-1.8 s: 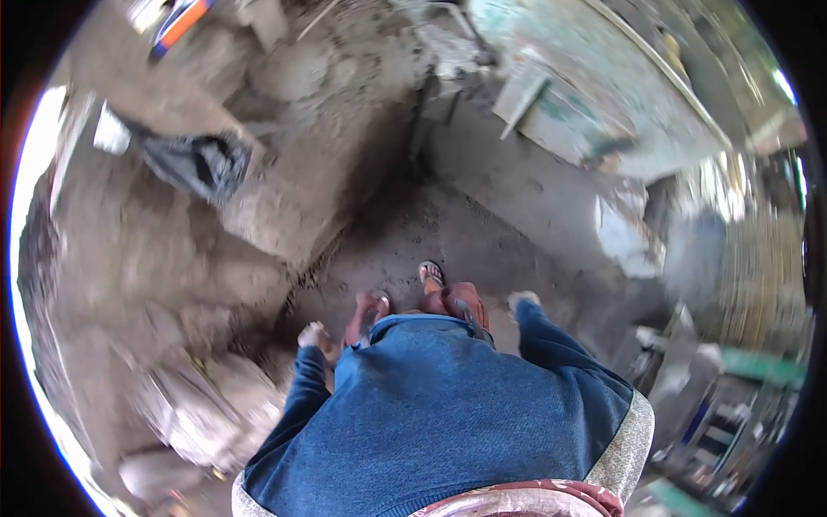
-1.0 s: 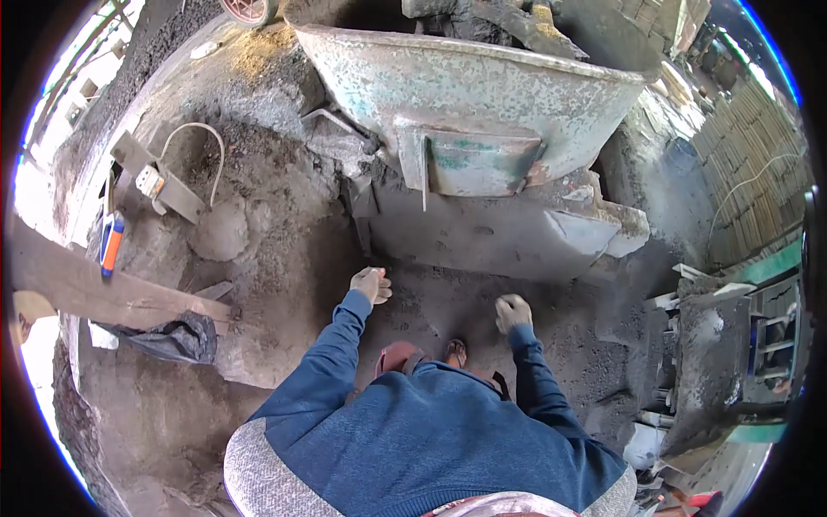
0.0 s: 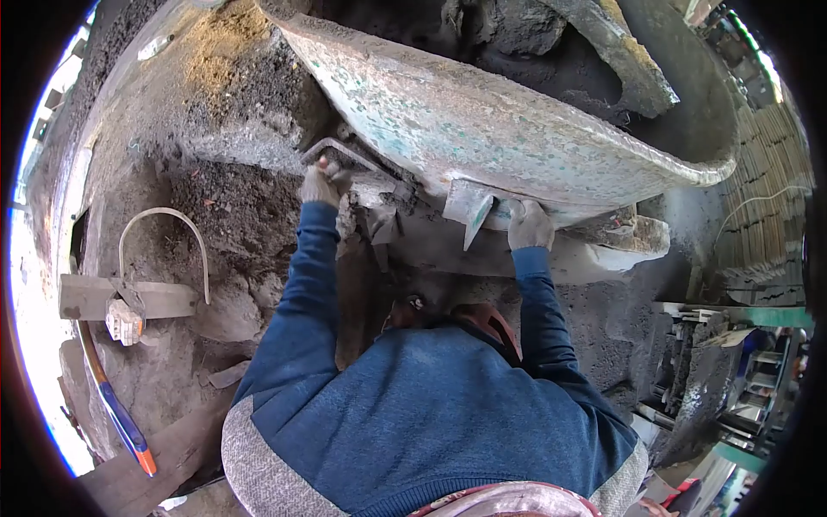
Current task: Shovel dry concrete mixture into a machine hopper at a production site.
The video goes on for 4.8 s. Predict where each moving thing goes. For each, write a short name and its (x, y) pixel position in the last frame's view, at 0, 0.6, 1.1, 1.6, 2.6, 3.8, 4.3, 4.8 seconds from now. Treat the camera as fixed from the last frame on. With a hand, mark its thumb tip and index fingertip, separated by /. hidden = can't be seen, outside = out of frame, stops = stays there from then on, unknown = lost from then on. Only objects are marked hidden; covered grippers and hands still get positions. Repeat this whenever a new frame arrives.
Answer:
shovel with blue and orange D-grip: (98, 375) (98, 375) (98, 375) (98, 375) (98, 375) (98, 375) (82, 378) (100, 394)
bent metal mixer latch lever: (342, 151) (446, 185) (450, 182) (436, 192) (457, 192) stops
left hand: (320, 163)/(326, 163) (449, 284)/(459, 267) (464, 198)/(438, 165) (472, 205)/(460, 186) (377, 324)/(373, 318) (348, 457)/(356, 455) (241, 421)/(260, 401) (104, 406)/(98, 380)
right hand: (515, 201)/(523, 203) (519, 202)/(525, 206) (497, 243)/(499, 240) (525, 220)/(529, 226) (513, 387)/(513, 387) (203, 461)/(172, 459) (134, 433)/(132, 430) (220, 503)/(202, 505)

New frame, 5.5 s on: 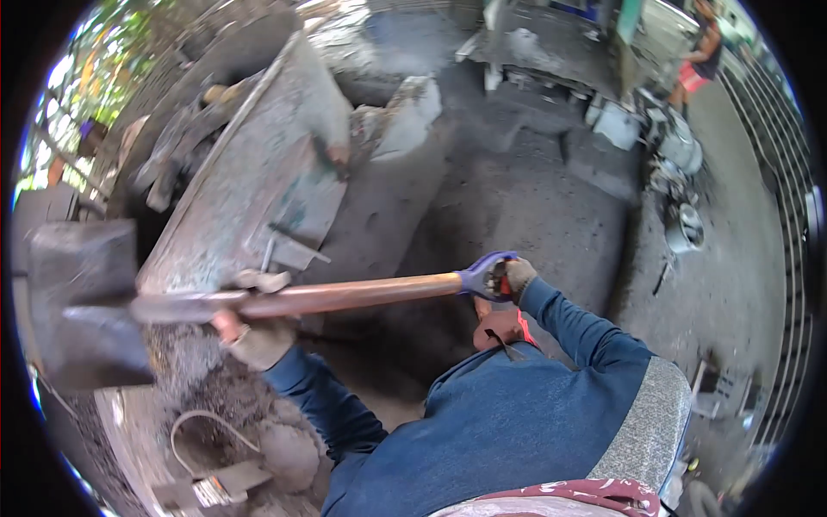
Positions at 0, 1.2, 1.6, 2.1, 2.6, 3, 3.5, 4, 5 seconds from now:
shovel with blue and orange D-grip: (297, 301) (649, 88) (592, 6) (598, 7) outside outside outside outside (647, 56)
left hand: (216, 321)/(231, 279) (629, 59)/(640, 72) (588, 16)/(590, 23) (595, 26)/(594, 30) (561, 6)/(562, 11) (580, 12)/(579, 14) (562, 4)/(561, 7) (555, 2)/(557, 7) (630, 39)/(639, 48)
right hand: (496, 263)/(491, 263) (747, 277)/(756, 279) (653, 61)/(657, 56) (678, 36)/(679, 28) (666, 41)/(660, 26) (678, 28)/(669, 10) outside (620, 1)/outside (762, 163)/(769, 161)

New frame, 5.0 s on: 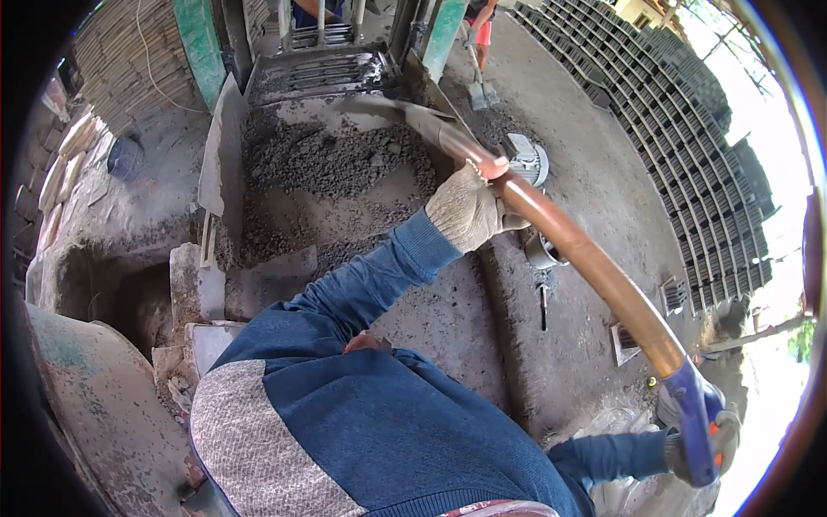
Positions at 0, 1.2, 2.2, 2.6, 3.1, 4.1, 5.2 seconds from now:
shovel with blue and orange D-grip: (543, 213) (512, 185) (431, 349) (529, 395) (448, 153) (328, 316) (339, 200)
left hand: (496, 163)/(512, 167) (423, 134)/(445, 145) (347, 231)/(342, 249) (474, 264)/(479, 286) (413, 113)/(422, 121) (129, 297)/(167, 270) (324, 138)/(330, 151)
right hand: (701, 417)/(711, 414) (753, 344)/(728, 295) (606, 467)/(618, 448) unknown

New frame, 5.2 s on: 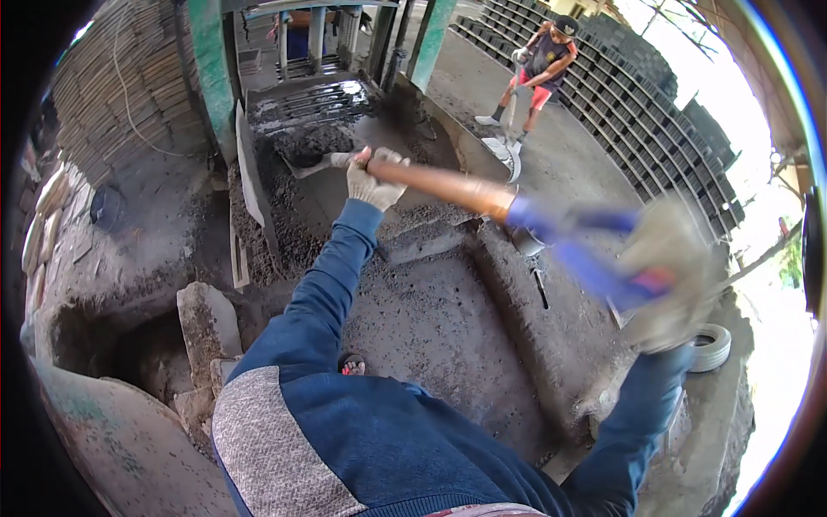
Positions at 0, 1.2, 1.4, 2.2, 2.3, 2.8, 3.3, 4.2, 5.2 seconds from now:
shovel with blue and orange D-grip: (433, 182) (566, 301) (561, 276) (411, 238) (424, 223) (459, 315) (454, 409) (366, 278) (414, 278)
left hand: (368, 147)/(376, 159) (483, 257)/(551, 274) (448, 248)/(536, 265) (387, 174)/(398, 195) (384, 161)/(408, 188) (467, 321)/(490, 310) (488, 428)/(487, 425) (344, 264)/(347, 271) (406, 274)/(403, 276)

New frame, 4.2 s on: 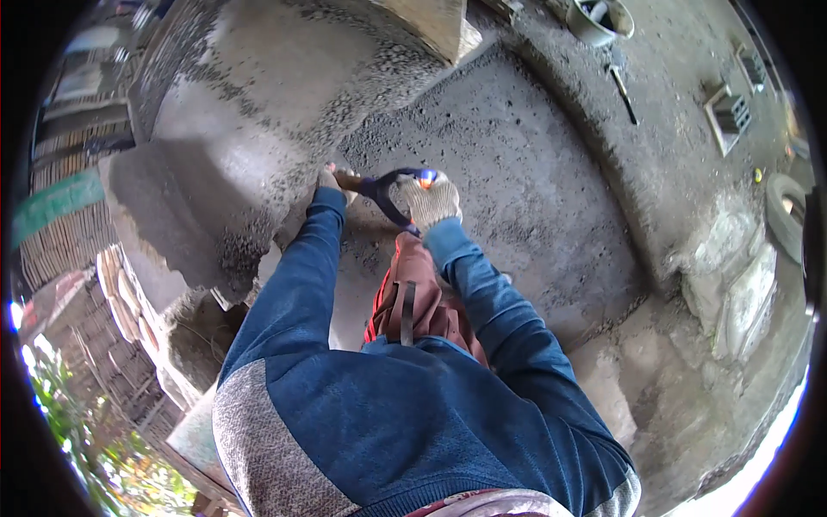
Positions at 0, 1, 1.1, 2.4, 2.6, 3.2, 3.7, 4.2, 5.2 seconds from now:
shovel with blue and orange D-grip: (351, 184) (413, 147) (414, 153) (376, 169) (367, 173) (348, 198) (371, 170) (403, 152) (373, 221)
left hand: (331, 164)/(337, 170) (410, 131)/(408, 135) (410, 141)/(408, 146) (374, 156)/(370, 158) (376, 160)/(371, 162) (348, 183)/(343, 185) (374, 158)/(369, 159) (409, 140)/(405, 144) (380, 214)/(377, 215)
right hand: (408, 184)/(425, 188) (472, 213)/(479, 213) (470, 226)/(473, 227) (441, 235)/(444, 236) (436, 241)/(440, 242) (416, 251)/(418, 249) (436, 239)/(438, 241) (458, 234)/(462, 235) (464, 289)/(465, 290)

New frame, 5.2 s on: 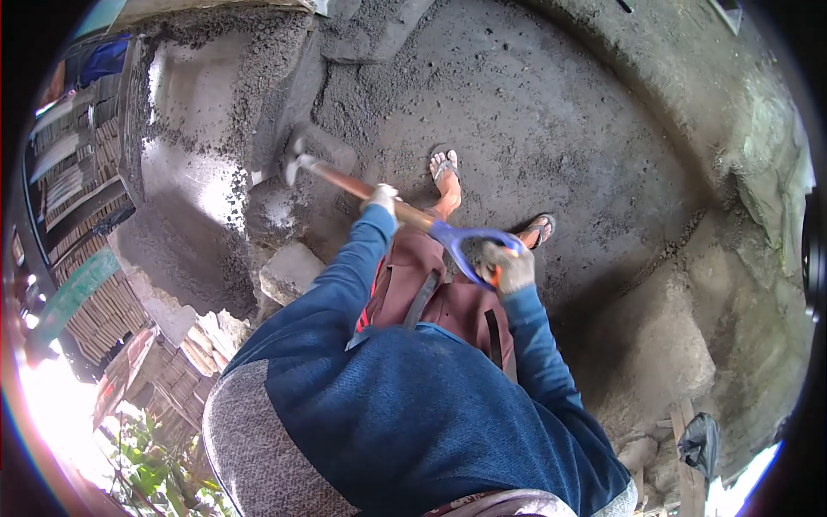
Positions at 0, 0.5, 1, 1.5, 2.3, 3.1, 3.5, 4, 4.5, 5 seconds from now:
shovel with blue and orange D-grip: (375, 196) (362, 150) (430, 132) (470, 48) (585, 195) (489, 133) (410, 127) (419, 168) (528, 221) (525, 271)
left hand: (389, 186)/(387, 188) (365, 133)/(371, 139) (421, 107)/(425, 119) (469, 34)/(471, 43) (603, 198)/(600, 202) (489, 121)/(490, 127) (393, 125)/(396, 137) (439, 164)/(442, 166) (536, 204)/(543, 216) (513, 255)/(526, 260)
right hand: (485, 246)/(488, 246) (457, 147)/(462, 149) (536, 257)/(555, 225) (577, 123)/(587, 106) (668, 312)/(673, 303) (592, 189)/(594, 174) (474, 174)/(480, 167) (507, 246)/(510, 242) (645, 314)/(646, 309) (688, 290)/(688, 285)

